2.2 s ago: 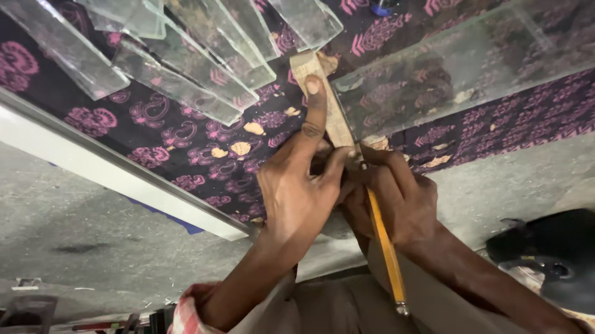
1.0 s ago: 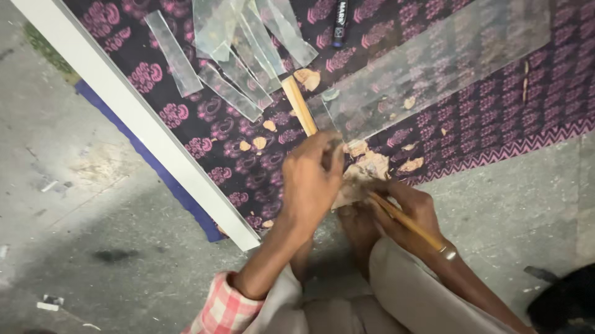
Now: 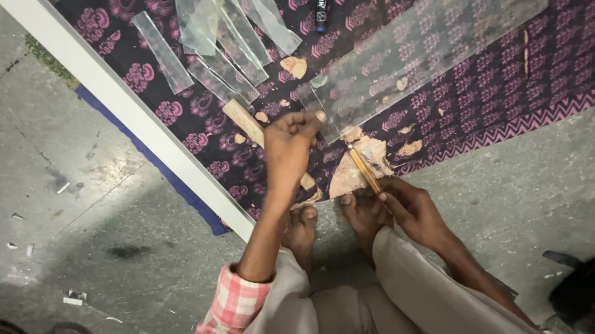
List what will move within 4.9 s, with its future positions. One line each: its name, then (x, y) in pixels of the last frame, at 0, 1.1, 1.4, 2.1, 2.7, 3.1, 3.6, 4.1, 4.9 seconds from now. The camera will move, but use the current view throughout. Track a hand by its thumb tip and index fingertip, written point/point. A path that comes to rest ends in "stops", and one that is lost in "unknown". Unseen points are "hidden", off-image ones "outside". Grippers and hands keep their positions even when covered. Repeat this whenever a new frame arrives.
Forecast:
yellow-handled glass cutter: (370, 178) (372, 171) (439, 133) (335, 68) (327, 60) (336, 70) (325, 70) (321, 61) (325, 76)
long clear glass sheet: (423, 58) (415, 69) (421, 65) (407, 55) (410, 57) (409, 58) (407, 63) stops
left hand: (317, 115)/(319, 117) (328, 126)/(328, 125) (330, 127)/(326, 127) (327, 128)/(325, 120) (326, 119)/(324, 113) stops
right hand: (384, 197)/(375, 186) (384, 182)/(372, 170) (373, 178)/(378, 171) (345, 186)/(356, 173) (346, 185)/(354, 174) (347, 183)/(354, 174) (350, 183)/(354, 175) stops

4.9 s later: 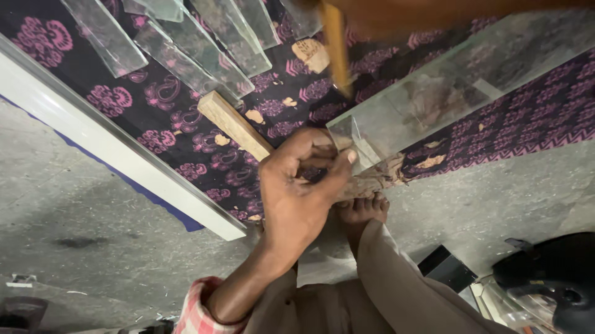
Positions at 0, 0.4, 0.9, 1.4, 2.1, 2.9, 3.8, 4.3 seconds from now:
yellow-handled glass cutter: (336, 42) (355, 61) (481, 211) (380, 160) (384, 153) (378, 152) (369, 152) (364, 147)
long clear glass sheet: (470, 82) (466, 81) (479, 86) (503, 96) (494, 102) (491, 100) (511, 90) (505, 91)
left hand: (349, 154)/(344, 145) (352, 153)/(347, 145) (358, 153)/(354, 146) (372, 166)/(360, 170) (370, 164)/(362, 165) (368, 165)/(359, 162) (365, 163)/(362, 154) (365, 162)/(363, 152)
right hand: (347, 184)/(348, 177) (349, 176)/(346, 171) (492, 214)/(477, 218) (398, 189)/(383, 183) (398, 181)/(388, 183) (393, 176)/(383, 174) (393, 175)/(378, 179) (385, 174)/(372, 179)

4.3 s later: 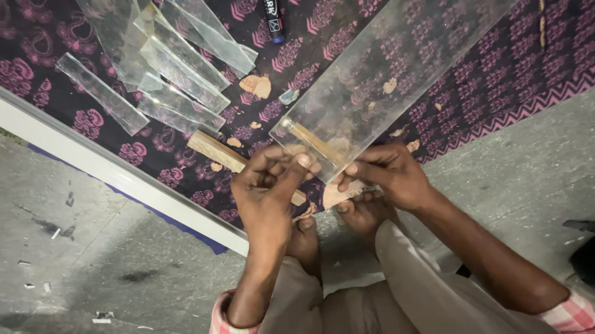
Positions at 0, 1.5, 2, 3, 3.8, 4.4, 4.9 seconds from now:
yellow-handled glass cutter: (325, 150) (365, 184) (361, 184) (345, 173) (359, 183) (365, 182) (367, 182)
long clear glass sheet: (390, 70) (377, 75) (374, 78) (375, 81) (373, 83) (402, 55) (402, 55)
narrow clear glass strip: hidden hidden hidden hidden hidden (271, 144) (249, 130)
left hand: (300, 158)/(300, 151) (298, 155)/(295, 148) (298, 156)/(296, 149) (300, 155)/(298, 147) (297, 153)/(294, 147) (266, 152)/(264, 146) (239, 139)/(237, 128)
right hand: (350, 168)/(343, 176) (381, 197)/(367, 184) (371, 192)/(356, 180) (367, 190)/(353, 180) (370, 194)/(354, 185) (384, 198)/(374, 188) (386, 196)/(376, 193)

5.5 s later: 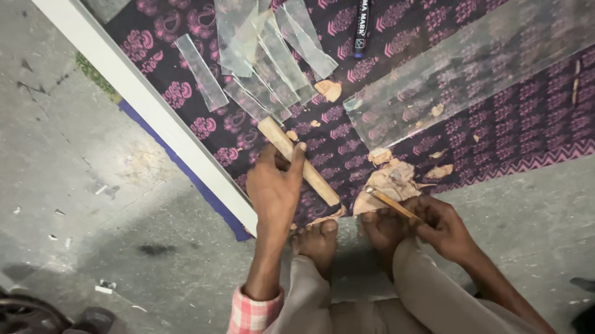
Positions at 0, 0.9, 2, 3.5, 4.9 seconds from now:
yellow-handled glass cutter: (400, 209) (403, 155) (518, 178) (365, 133) (368, 144)
wooden straightedge stick: (298, 161) (355, 114) (343, 107) (340, 97) (345, 97)
left hand: (303, 146)/(287, 155) (377, 155)/(335, 95) (367, 145)/(335, 92) (346, 134)/(339, 85) (350, 137)/(349, 87)
right hand: (412, 226)/(408, 215) (386, 174)/(402, 161) (479, 173)/(488, 165) (345, 109)/(351, 86) (354, 118)/(353, 88)

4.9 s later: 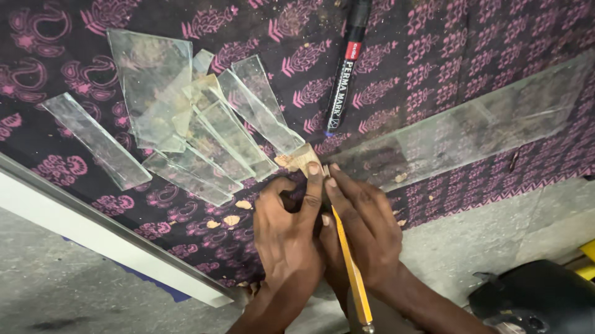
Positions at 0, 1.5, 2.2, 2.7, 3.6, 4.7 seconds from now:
yellow-handled glass cutter: (348, 255) (356, 255) (357, 257) (354, 255) (359, 270) (378, 277)
left hand: (313, 214)/(320, 167) (327, 211)/(322, 164) (320, 203)/(319, 165) (323, 204)/(320, 168) (326, 208)/(317, 166) (333, 215)/(314, 161)
right hand: (328, 211)/(330, 181) (334, 206)/(334, 179) (328, 200)/(330, 181) (327, 200)/(329, 179) (333, 217)/(334, 204) (351, 237)/(350, 224)

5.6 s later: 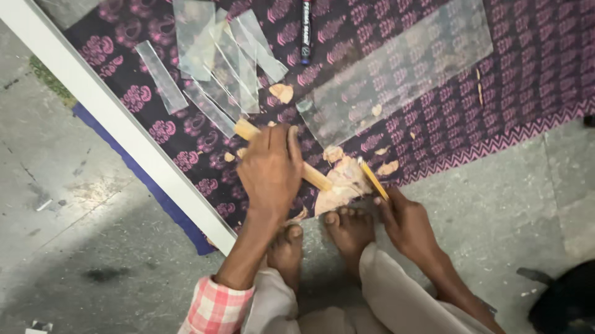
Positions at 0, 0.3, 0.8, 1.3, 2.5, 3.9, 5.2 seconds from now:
yellow-handled glass cutter: (377, 186) (370, 187) (360, 182) (359, 176) (345, 144) (367, 171) (356, 175)
long clear glass sheet: (400, 72) (400, 73) (397, 83) (394, 89) (396, 87) (388, 93) (396, 74)
left hand: (293, 129)/(285, 130) (315, 133)/(315, 137) (326, 140)/(325, 141) (328, 141)/(327, 141) (333, 140)/(332, 142) (326, 142)/(328, 135) (257, 109)/(259, 109)
right hand: (380, 203)/(385, 203) (375, 208)/(370, 201) (367, 198)/(358, 182) (365, 190)/(354, 172) (356, 165)/(347, 166) (374, 184)/(368, 169) (368, 193)/(359, 181)

